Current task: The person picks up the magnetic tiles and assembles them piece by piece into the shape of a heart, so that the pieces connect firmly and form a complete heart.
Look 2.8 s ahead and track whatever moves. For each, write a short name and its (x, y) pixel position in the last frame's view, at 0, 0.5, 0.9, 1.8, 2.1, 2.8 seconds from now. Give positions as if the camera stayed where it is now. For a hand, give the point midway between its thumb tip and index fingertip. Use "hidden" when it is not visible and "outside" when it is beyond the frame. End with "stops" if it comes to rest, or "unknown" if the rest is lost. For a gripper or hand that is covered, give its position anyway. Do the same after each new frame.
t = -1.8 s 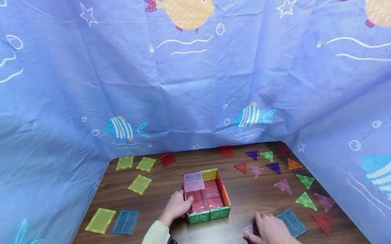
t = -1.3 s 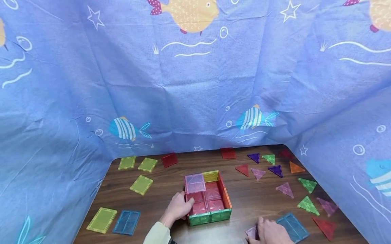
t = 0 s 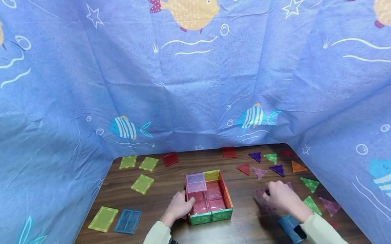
pink square tile: (265, 199) (245, 167) (225, 164) (216, 174) (214, 178) (215, 178)
right hand: (267, 198) (247, 163) (229, 159) (219, 169) stops

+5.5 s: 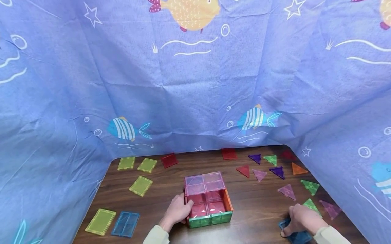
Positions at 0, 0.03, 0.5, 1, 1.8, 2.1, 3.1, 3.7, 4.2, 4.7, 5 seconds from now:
blue square tile: (296, 231) (296, 231) (292, 229) (285, 213) (247, 183) (230, 182) (198, 203) (198, 204) stops
left hand: (191, 202) (191, 202) (191, 202) (191, 202) (190, 197) (188, 193) (186, 185) stops
right hand: (290, 232) (290, 232) (287, 229) (282, 209) (246, 181) (230, 181) (198, 196) (199, 199) (205, 195) (224, 163) (233, 152)

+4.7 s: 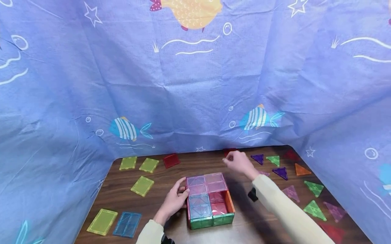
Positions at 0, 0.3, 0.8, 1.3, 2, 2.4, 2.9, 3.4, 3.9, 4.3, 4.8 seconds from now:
red square tile: (229, 152) (229, 152) (230, 155) (230, 154) (230, 154) (232, 153) (240, 155) (236, 180) (225, 200) stops
right hand: (226, 163) (236, 152) (231, 154) (230, 157) (231, 161) (236, 158) (242, 156) (240, 182) (228, 199) (225, 199) (223, 197)

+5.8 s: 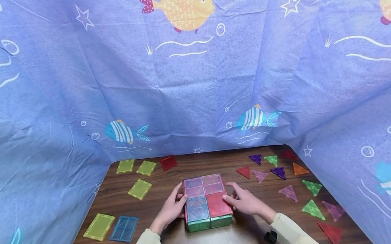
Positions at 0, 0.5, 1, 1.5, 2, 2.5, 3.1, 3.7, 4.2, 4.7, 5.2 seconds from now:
multicolored magnetic tile box: (208, 204) (208, 204) (206, 203) (188, 198) (178, 195) stops
pink square tile: (213, 184) (213, 184) (212, 183) (196, 178) (185, 176) stops
blue square tile: (197, 208) (198, 209) (196, 208) (179, 201) (169, 199) stops
red square tile: (219, 204) (219, 204) (217, 203) (199, 197) (189, 194) stops
left hand: (185, 191) (185, 196) (184, 195) (167, 189) (158, 187) (158, 187) (177, 166) (242, 166) (246, 173) (246, 176) (245, 179)
right hand: (224, 193) (225, 196) (223, 197) (204, 191) (194, 188) (197, 189) (240, 179) (261, 174) (261, 178) stops

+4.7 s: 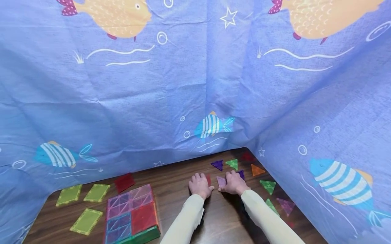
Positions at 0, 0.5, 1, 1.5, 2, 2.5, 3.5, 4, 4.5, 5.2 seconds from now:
red triangle tile: (207, 180) (204, 186) (193, 200) (192, 199) (192, 200) (193, 205) (191, 210) (188, 212) stops
pink triangle tile: (222, 182) (218, 185) (209, 192) (200, 194) (199, 193) (198, 198) (197, 202) (195, 204) stops
left hand: (209, 184) (206, 189) (196, 204) (195, 202) (195, 201) (194, 200) (192, 205) (189, 207) stops
right hand: (224, 186) (220, 185) (211, 192) (202, 192) (202, 192) (201, 197) (226, 178) (239, 177) stops

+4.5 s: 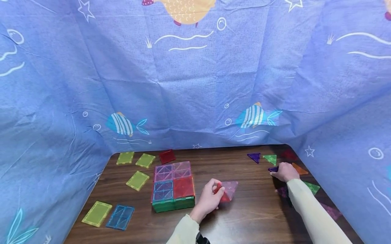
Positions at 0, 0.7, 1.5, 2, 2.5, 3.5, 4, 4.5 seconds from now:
red triangle tile: (223, 195) (223, 194) (224, 193) (224, 190) (225, 191) (224, 177) (224, 166) (224, 166)
pink triangle tile: (230, 188) (230, 189) (232, 187) (231, 183) (233, 186) (232, 175) (231, 165) (231, 165)
dark purple triangle tile: (275, 171) (274, 172) (257, 171) (247, 186) (243, 191) (243, 187) (236, 175) (236, 176)
left hand: (224, 189) (224, 190) (226, 189) (225, 185) (228, 186) (223, 189) (223, 200) (224, 200)
right hand: (277, 174) (277, 175) (260, 172) (249, 186) (243, 190) (234, 179) (232, 170) (233, 171)

